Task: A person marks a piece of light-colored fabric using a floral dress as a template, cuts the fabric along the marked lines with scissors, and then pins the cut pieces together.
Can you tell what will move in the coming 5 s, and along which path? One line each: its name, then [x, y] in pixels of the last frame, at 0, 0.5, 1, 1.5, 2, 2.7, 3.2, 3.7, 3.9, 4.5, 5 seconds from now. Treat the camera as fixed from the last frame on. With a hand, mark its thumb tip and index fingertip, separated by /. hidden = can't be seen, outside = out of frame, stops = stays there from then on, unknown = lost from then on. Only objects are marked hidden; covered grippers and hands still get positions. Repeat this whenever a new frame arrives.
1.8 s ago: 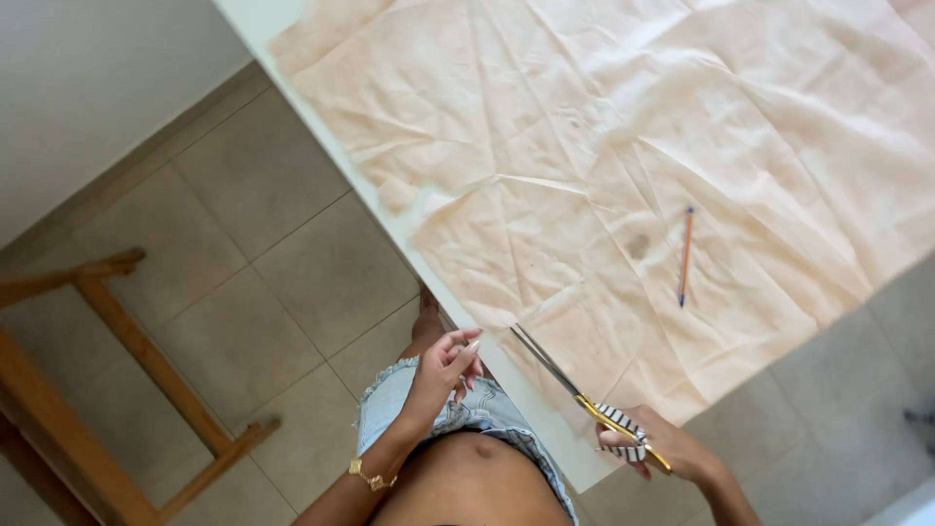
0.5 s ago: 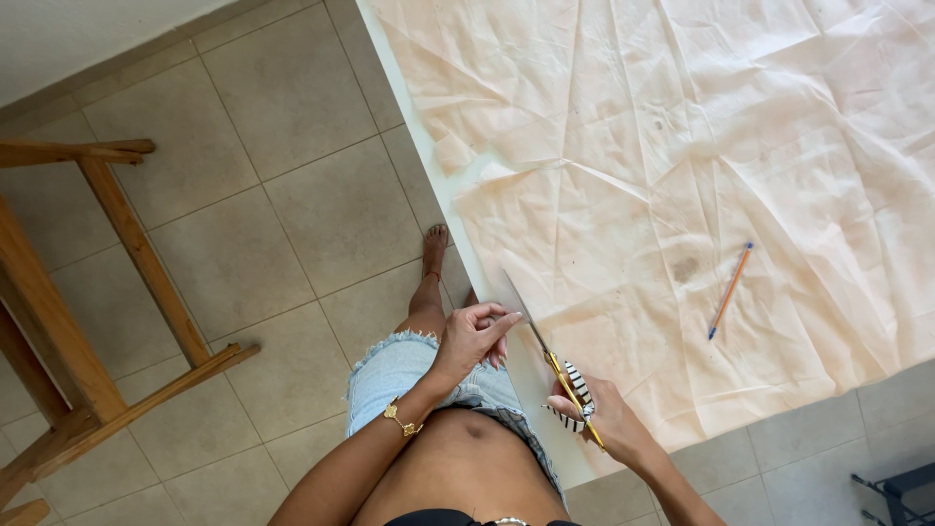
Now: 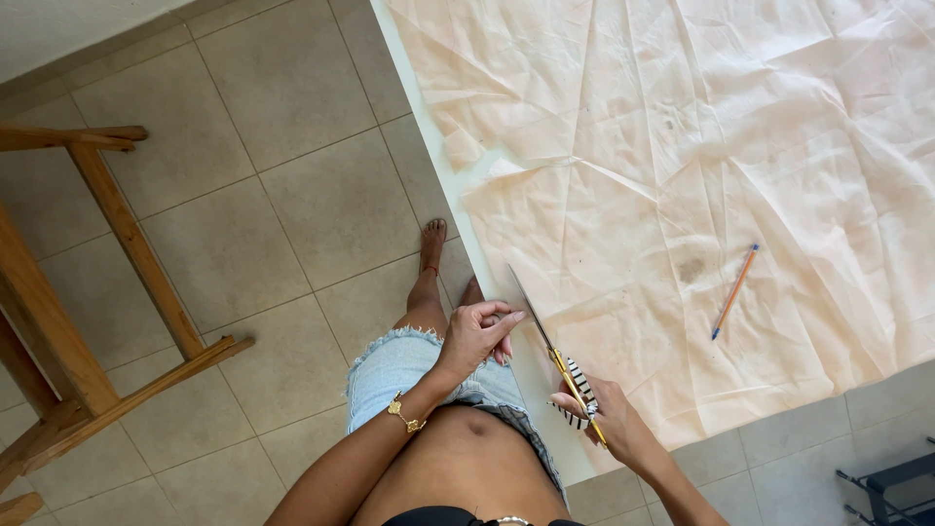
gold-handled scissors: [558, 358] [550, 349] [545, 338] [536, 319] [536, 314] [525, 296] [548, 374] [536, 401] [521, 395] [486, 322] [490, 307]
large peach fabric: [669, 197] [668, 196] [664, 190] [660, 187] [657, 184] [659, 180] [665, 184] [679, 163] [671, 159] [637, 161] [628, 170]
left hand: [524, 316]/[519, 325] [523, 318]/[522, 325] [524, 319]/[523, 327] [525, 319]/[526, 324] [525, 321]/[527, 326] [519, 326]/[526, 322] [457, 248]/[462, 256] [500, 223]/[491, 243] [492, 227]/[484, 246] [494, 235]/[489, 248] [500, 235]/[490, 246]
right hand: [550, 391]/[574, 410] [544, 379]/[567, 398] [542, 373]/[569, 387] [531, 350]/[552, 366] [531, 348]/[557, 364] [517, 329]/[539, 344] [544, 410]/[565, 426] [529, 437]/[533, 452] [507, 426]/[507, 442] [462, 345]/[456, 367] [470, 328]/[464, 350]

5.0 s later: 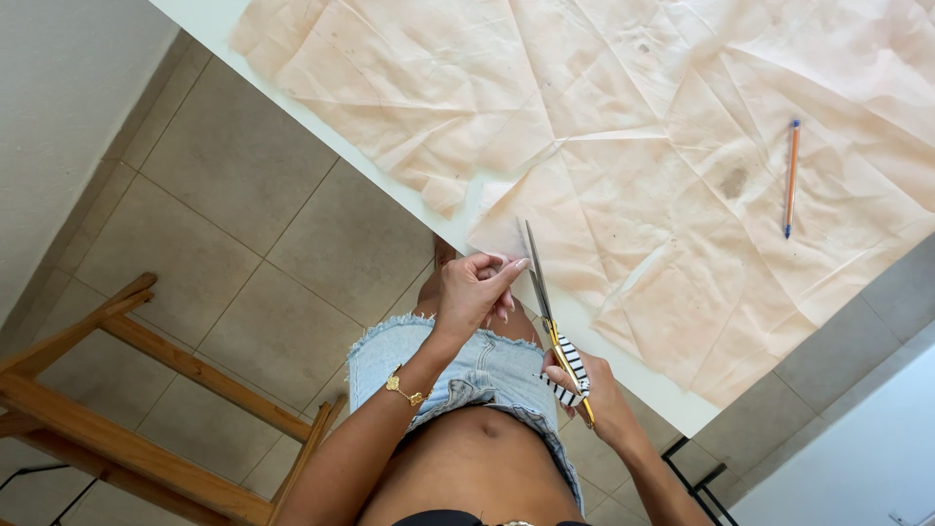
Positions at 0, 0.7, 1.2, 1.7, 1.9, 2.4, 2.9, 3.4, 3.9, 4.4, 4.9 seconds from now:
gold-handled scissors: [551, 329] [557, 316] [565, 308] [564, 288] [568, 283] [571, 283] [567, 268] [558, 256] [549, 247] [540, 242] [549, 251]
large peach fabric: [628, 139] [617, 138] [615, 134] [618, 130] [620, 129] [623, 125] [625, 119] [625, 114] [627, 111] [627, 111] [633, 94]
left hand: [527, 262]/[521, 273] [521, 261]/[517, 274] [521, 260]/[518, 278] [518, 266]/[518, 270] [517, 266]/[518, 270] [496, 244]/[500, 253] [473, 227]/[482, 224] [472, 226]/[483, 226] [471, 226]/[482, 224] [472, 227]/[483, 225] [470, 246]/[482, 251]
right hand: [544, 363]/[546, 380] [553, 352]/[567, 372] [568, 344]/[583, 360] [564, 326]/[590, 337] [570, 326]/[597, 333] [577, 325]/[599, 328] [576, 308]/[598, 314] [563, 299]/[600, 300] [559, 284]/[595, 285] [550, 280]/[584, 279] [563, 296]/[588, 291]

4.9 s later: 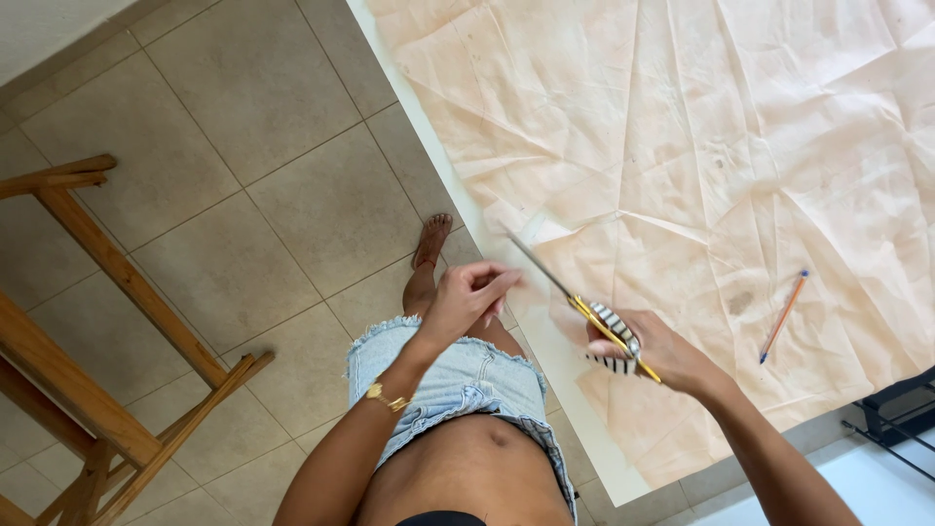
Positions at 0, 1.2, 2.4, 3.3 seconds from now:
gold-handled scissors: [580, 305] [727, 436] [736, 434] [736, 434]
large peach fabric: [675, 200] [675, 200] [748, 181] [732, 185]
left hand: [513, 275]/[519, 283] [596, 336]/[644, 307] [722, 181]/[706, 165] [714, 167]/[718, 160]
right hand: [584, 353]/[603, 355] [662, 450]/[718, 460] [786, 265]/[800, 264] [618, 228]/[682, 198]

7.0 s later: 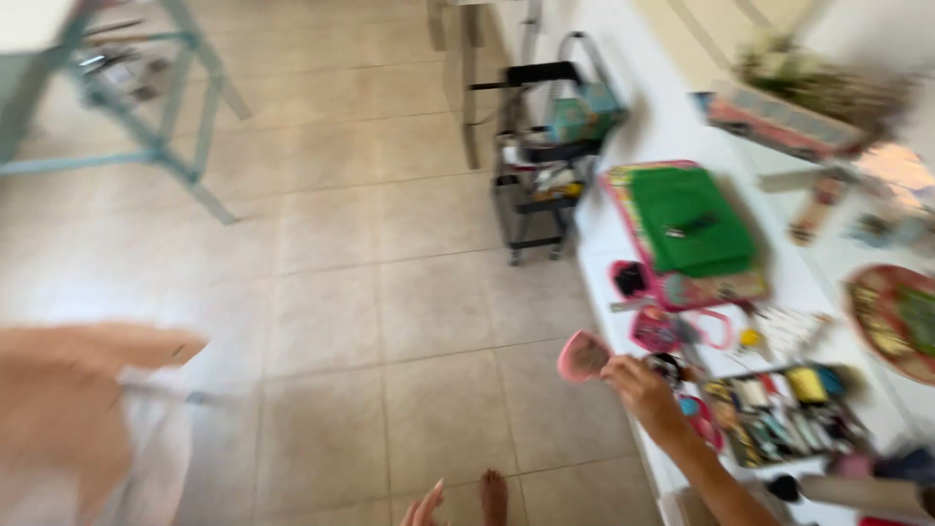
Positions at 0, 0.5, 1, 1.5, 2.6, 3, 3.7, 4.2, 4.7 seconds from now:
large peach fabric: [80, 424] [80, 424] [80, 424] [80, 424] [80, 424] [80, 424] [80, 424] [80, 424] outside
pink heart-shaped pin box: [583, 357] outside outside outside outside outside outside stops
left hand: [447, 514]/[439, 486] outside outside outside outside outside outside outside outside
right hand: [610, 381]/[602, 376] outside outside outside outside outside outside outside outside

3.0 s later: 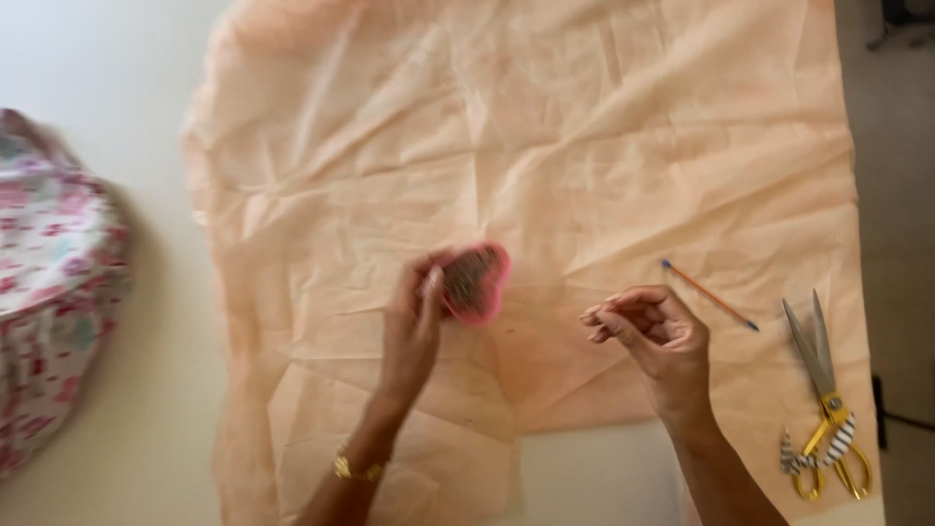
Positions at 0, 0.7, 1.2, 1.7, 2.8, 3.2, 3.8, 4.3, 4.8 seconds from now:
large peach fabric: [533, 248] [533, 248] [533, 248] [531, 305] [498, 327] [492, 330] stops
pink heart-shaped pin box: [473, 282] [456, 240] stops
metal sewing pin: hidden [720, 368] [626, 329] [628, 323] [557, 404] [542, 426] [547, 422] [544, 428] [538, 429]
left hand: [432, 275]/[444, 253] [435, 248]/[424, 219] [652, 484]/[631, 419] [643, 477]/[629, 410] [566, 470]/[559, 435] [538, 466]/[533, 428] stops
right hand: [605, 316]/[617, 301] [726, 368]/[739, 374] [633, 323]/[640, 322] [639, 326]/[645, 323] [568, 402]/[571, 400] [553, 425]/[557, 425] [559, 422]/[568, 425] [554, 420]/[563, 422] [545, 426]/[555, 424]

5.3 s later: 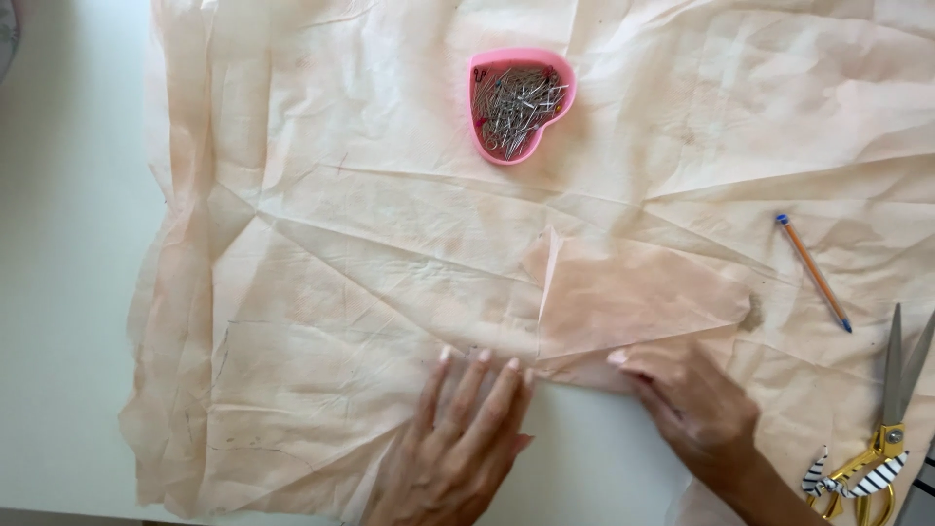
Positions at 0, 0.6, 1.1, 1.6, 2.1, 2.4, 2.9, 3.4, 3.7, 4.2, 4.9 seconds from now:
large peach fabric: [533, 234] [535, 223] [514, 215] [525, 210] [525, 210] [525, 210] [525, 210] [525, 210] [525, 210] [522, 215] [514, 219]
metal sewing pin: hidden hidden hidden hidden hidden [507, 106] [557, 94] [675, 282] [655, 298] [556, 324] [563, 332]
left hand: [533, 432]/[529, 379] [590, 360]/[632, 325] [589, 363]/[626, 328] [578, 369]/[634, 329] [586, 368]/[637, 328] [586, 366]/[637, 328] [584, 368]/[637, 331] [575, 368]/[632, 335] [567, 362]/[617, 326] [548, 294]/[534, 305] [539, 290]/[533, 302]
right hand: [621, 376]/[619, 360] [625, 275]/[623, 257] [535, 256]/[516, 226] [560, 171]/[567, 147] [532, 113]/[539, 98] [519, 105]/[535, 99] [559, 98]/[577, 85] [685, 282]/[692, 282] [665, 310]/[664, 312] [560, 329]/[574, 337] [577, 349]/[587, 355]

